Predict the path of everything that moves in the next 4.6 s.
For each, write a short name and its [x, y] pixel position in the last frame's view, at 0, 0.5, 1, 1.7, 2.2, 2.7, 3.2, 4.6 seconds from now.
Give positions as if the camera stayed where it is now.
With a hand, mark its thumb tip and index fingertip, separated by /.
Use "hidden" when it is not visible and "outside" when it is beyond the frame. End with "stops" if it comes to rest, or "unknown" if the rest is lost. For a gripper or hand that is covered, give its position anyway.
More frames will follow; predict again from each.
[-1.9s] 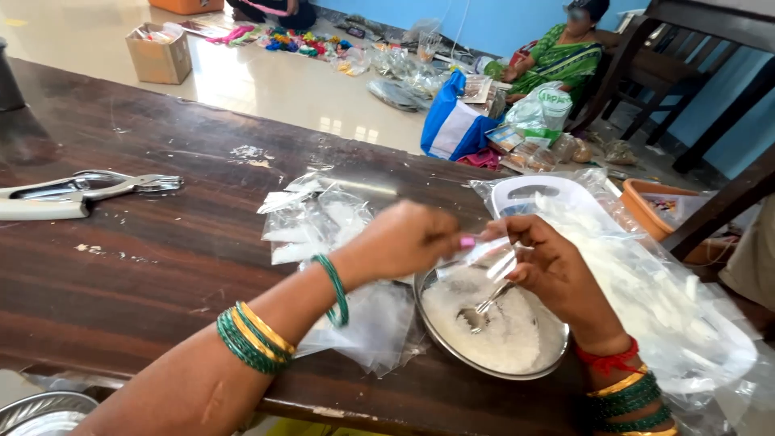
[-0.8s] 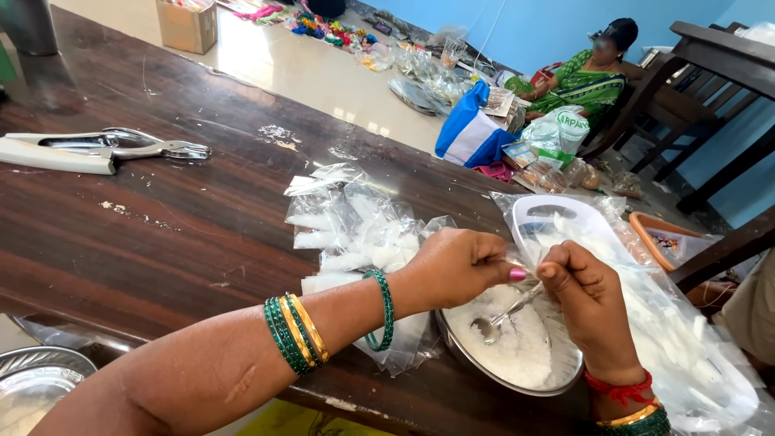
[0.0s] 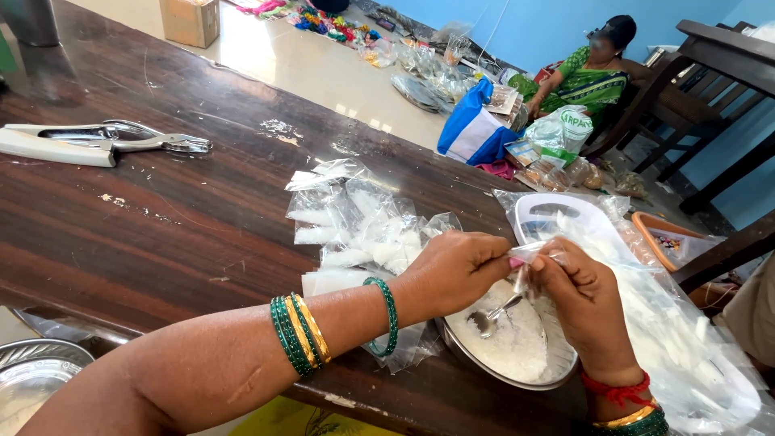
small steel spoon: [494, 314] [494, 314] [494, 314] [494, 314] [494, 314] [494, 314] [494, 314] [496, 296]
small clear plastic pouch: [524, 263] [522, 258] [523, 264] [514, 275] [504, 287] [505, 271] [500, 275] [496, 260]
left hand: [513, 262]/[494, 265] [514, 258]/[487, 264] [524, 307]/[508, 268] [517, 284]/[501, 281] [498, 269]/[489, 266] [510, 302]/[539, 229] [500, 295]/[533, 241] [487, 283]/[514, 221]
right hand: [539, 261]/[537, 279] [540, 255]/[531, 269] [543, 267]/[510, 264] [518, 284]/[510, 259] [509, 318]/[506, 298] [502, 311]/[493, 293] [542, 308]/[535, 288] [523, 296]/[510, 288]

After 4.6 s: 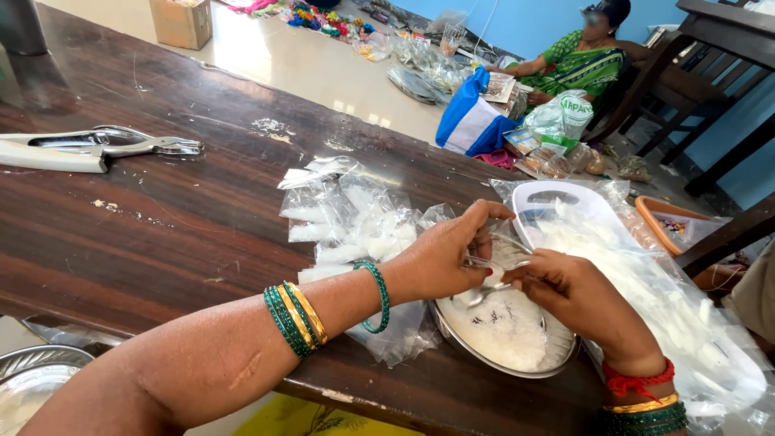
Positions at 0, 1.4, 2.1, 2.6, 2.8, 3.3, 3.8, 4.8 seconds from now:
small steel spoon: [494, 288] [542, 283] [517, 239] [532, 261] [501, 293] [491, 306] stops
small clear plastic pouch: [490, 252] [483, 261] [489, 244] [479, 211] [473, 193] [326, 125] [315, 162] [315, 162]
left hand: [484, 275]/[509, 213] [450, 261]/[492, 222] [473, 266]/[496, 217] [488, 206]/[491, 205] [479, 184]/[488, 189] [320, 119]/[323, 114] [398, 253]/[390, 233] [499, 264]/[476, 283]
right hand: [521, 288]/[509, 280] [568, 290]/[554, 278] [543, 257]/[537, 238] [546, 271]/[543, 258] [523, 292]/[516, 275] [531, 265]/[528, 258] [530, 263]/[527, 258] [538, 270]/[523, 225]

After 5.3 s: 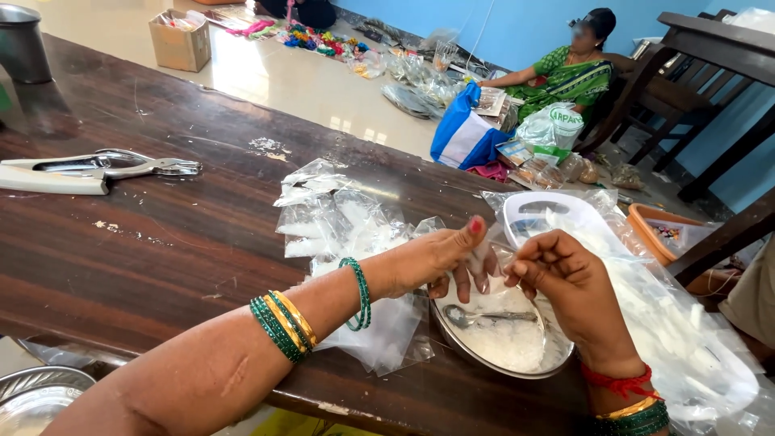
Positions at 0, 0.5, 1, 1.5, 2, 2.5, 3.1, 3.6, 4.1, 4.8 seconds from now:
small clear plastic pouch: [494, 254] [503, 258] [508, 255] [503, 266] [505, 278] [495, 259] [493, 257] [482, 262] [488, 262] [480, 257]
left hand: [483, 232]/[489, 275] [496, 262]/[477, 277] [499, 277]/[487, 279] [498, 278]/[477, 278] [491, 277]/[472, 279] [487, 258]/[485, 258] [491, 265]/[470, 268] [478, 257]/[470, 252] [484, 265]/[477, 257] [462, 273]/[498, 235]
right hand: [522, 264]/[521, 253] [516, 263]/[516, 271] [507, 267]/[509, 242] [517, 263]/[510, 282] [512, 276]/[504, 271] [513, 271]/[510, 273] [506, 266]/[505, 223] [489, 302]/[482, 288] [473, 298]/[479, 279] [491, 295]/[474, 273]

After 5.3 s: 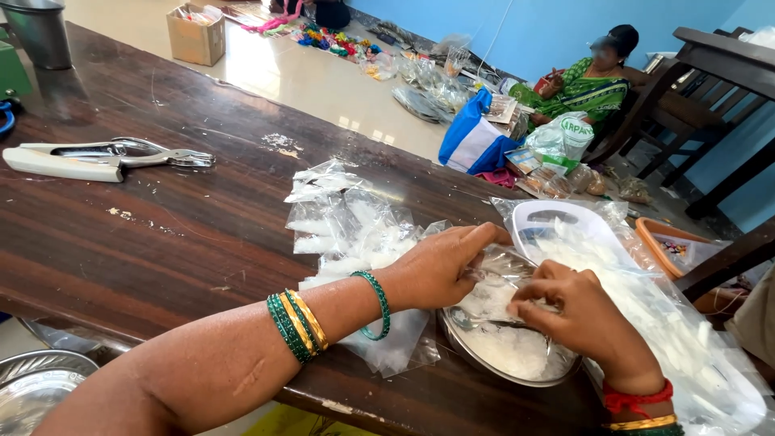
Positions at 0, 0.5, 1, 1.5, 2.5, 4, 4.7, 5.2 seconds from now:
small steel spoon: [487, 321] [485, 322] [509, 279] [499, 326] [543, 300] [489, 315] stops
small clear plastic pouch: [494, 266] [488, 262] [492, 262] [491, 261] [486, 274] [402, 137] [306, 167] [300, 177]
left hand: [471, 274]/[506, 239] [471, 276]/[504, 237] [470, 274]/[502, 232] [474, 274]/[504, 233] [447, 276]/[489, 255] [404, 137]/[397, 137] [359, 202]/[358, 178] [403, 335]/[399, 309]
right hand: [510, 304]/[516, 298] [493, 329]/[500, 319] [524, 291]/[522, 278] [510, 333]/[505, 328] [554, 311]/[548, 303] [510, 301]/[506, 284] [521, 292]/[519, 282] [523, 288]/[519, 280]

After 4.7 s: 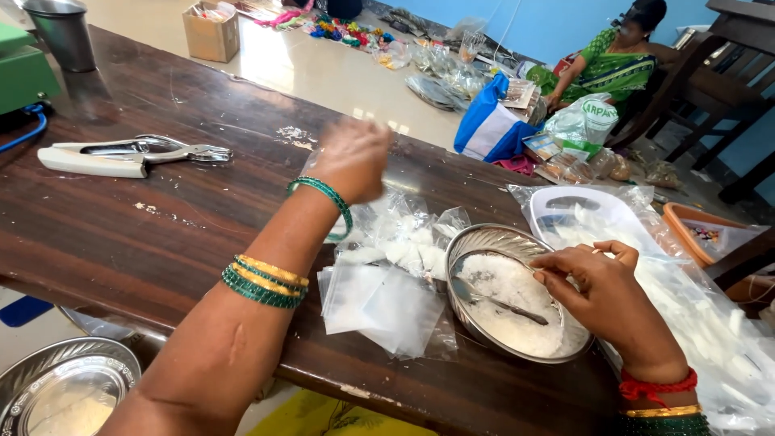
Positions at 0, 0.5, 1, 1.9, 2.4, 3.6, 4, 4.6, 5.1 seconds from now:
small clear plastic pouch: hidden hidden [487, 236] [531, 263] [533, 255] [513, 252] [517, 242] [517, 264] [510, 260]
left hand: [372, 192]/[370, 168] [418, 323]/[414, 297] [475, 241]/[460, 250] [517, 262]/[512, 268] [525, 259]/[514, 265] [507, 248]/[498, 244] [518, 262]/[509, 249] [496, 269]/[530, 232] [494, 279]/[535, 233]
right hand: [538, 278]/[535, 268] [539, 275]/[535, 266] [539, 272]/[530, 249] [556, 260]/[557, 245] [552, 256]/[555, 279] [518, 287]/[522, 279] [510, 283]/[516, 271] [519, 290]/[496, 266] [526, 287]/[518, 277]

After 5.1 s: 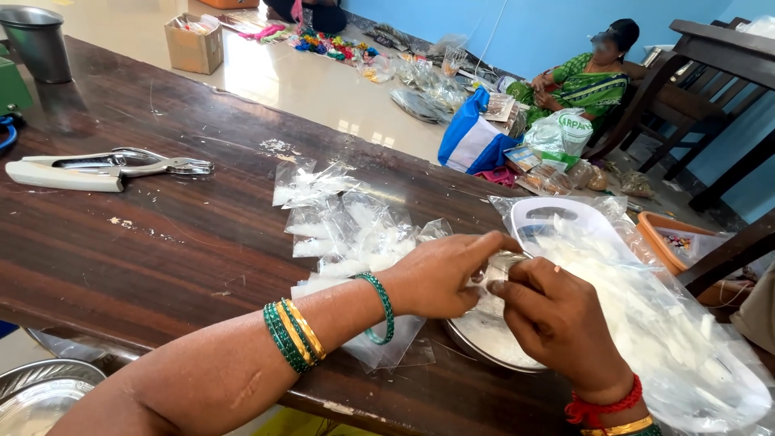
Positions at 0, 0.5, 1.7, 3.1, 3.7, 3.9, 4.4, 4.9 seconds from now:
small steel spoon: [481, 313] [481, 313] [524, 326] [507, 270] [543, 252] [521, 273] [514, 296] [516, 314]
small clear plastic pouch: [490, 274] [485, 264] [490, 267] [483, 273] [476, 251] [472, 243] [477, 255] [485, 262]
left hand: [476, 293]/[514, 247] [469, 282]/[507, 239] [463, 286]/[506, 245] [462, 296]/[498, 253] [482, 280]/[493, 226] [495, 249]/[500, 215] [495, 227]/[508, 228] [487, 301]/[507, 234]
right hand: [507, 300]/[498, 291] [492, 319]/[498, 312] [524, 336]/[516, 321] [521, 279]/[517, 260] [553, 262]/[557, 254] [532, 281]/[534, 274] [521, 302]/[519, 291] [528, 323]/[516, 311]

